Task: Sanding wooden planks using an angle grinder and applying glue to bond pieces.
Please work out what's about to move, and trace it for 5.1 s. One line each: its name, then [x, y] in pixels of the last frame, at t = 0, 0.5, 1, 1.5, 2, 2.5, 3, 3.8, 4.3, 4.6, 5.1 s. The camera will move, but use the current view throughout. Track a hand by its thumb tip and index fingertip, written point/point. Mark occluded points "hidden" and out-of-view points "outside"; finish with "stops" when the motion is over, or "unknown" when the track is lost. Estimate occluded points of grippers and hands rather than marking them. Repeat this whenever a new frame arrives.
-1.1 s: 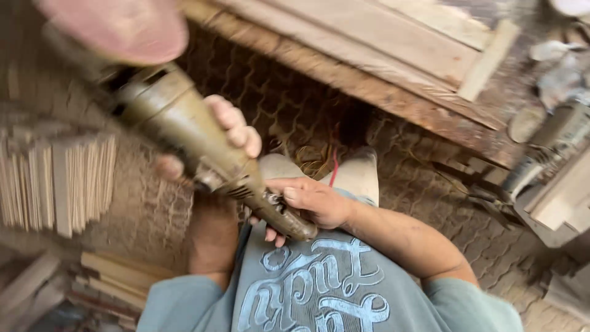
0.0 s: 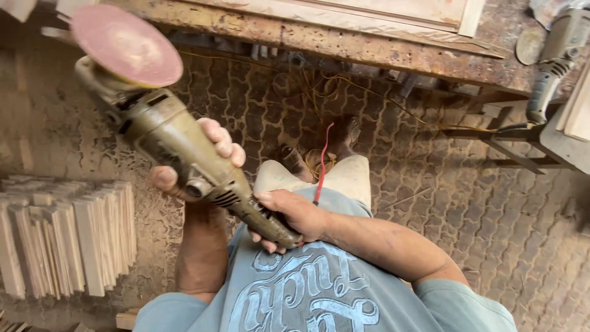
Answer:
olive angle grinder with pink sanding disc: [175, 143] [157, 153] [173, 151] [193, 107] [280, 30] outside outside [414, 16] [434, 59] [438, 65] [392, 113]
left hand: [163, 179]/[204, 131] [148, 185]/[195, 129] [151, 187]/[206, 129] [178, 138]/[225, 84] [278, 43]/outside outside outside outside [505, 19]/[495, 14] [504, 14]/[486, 24] [388, 88]/[384, 88]
right hand: [262, 193]/[254, 226] [251, 202]/[236, 224] [246, 199]/[231, 223] [268, 177]/[254, 204] [354, 98]/[334, 140] [398, 60]/[370, 88] [366, 42]/[331, 73] [385, 113]/[391, 116] [410, 150]/[406, 151] [421, 155]/[417, 157] [421, 176]/[409, 148]

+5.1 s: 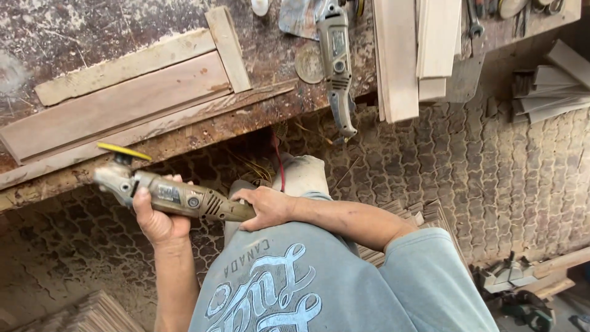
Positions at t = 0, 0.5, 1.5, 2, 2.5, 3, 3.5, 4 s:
olive angle grinder with pink sanding disc: [171, 196] [166, 274] [139, 181] [179, 134] [163, 142] [129, 155] [177, 147] [163, 152]
left hand: [138, 186]/[153, 175] [144, 277]/[151, 257] [47, 206]/[105, 140] [99, 101]/[154, 87] [74, 112]/[139, 87] outside/[70, 100] [140, 126]/[168, 105] [121, 131]/[150, 107]
right hand: [242, 229]/[232, 197] [241, 291]/[223, 258] [245, 224]/[254, 212] [259, 164]/[238, 151] [172, 40]/[169, 39] [213, 155]/[214, 157] [116, 43]/[112, 41] [102, 53]/[108, 59]

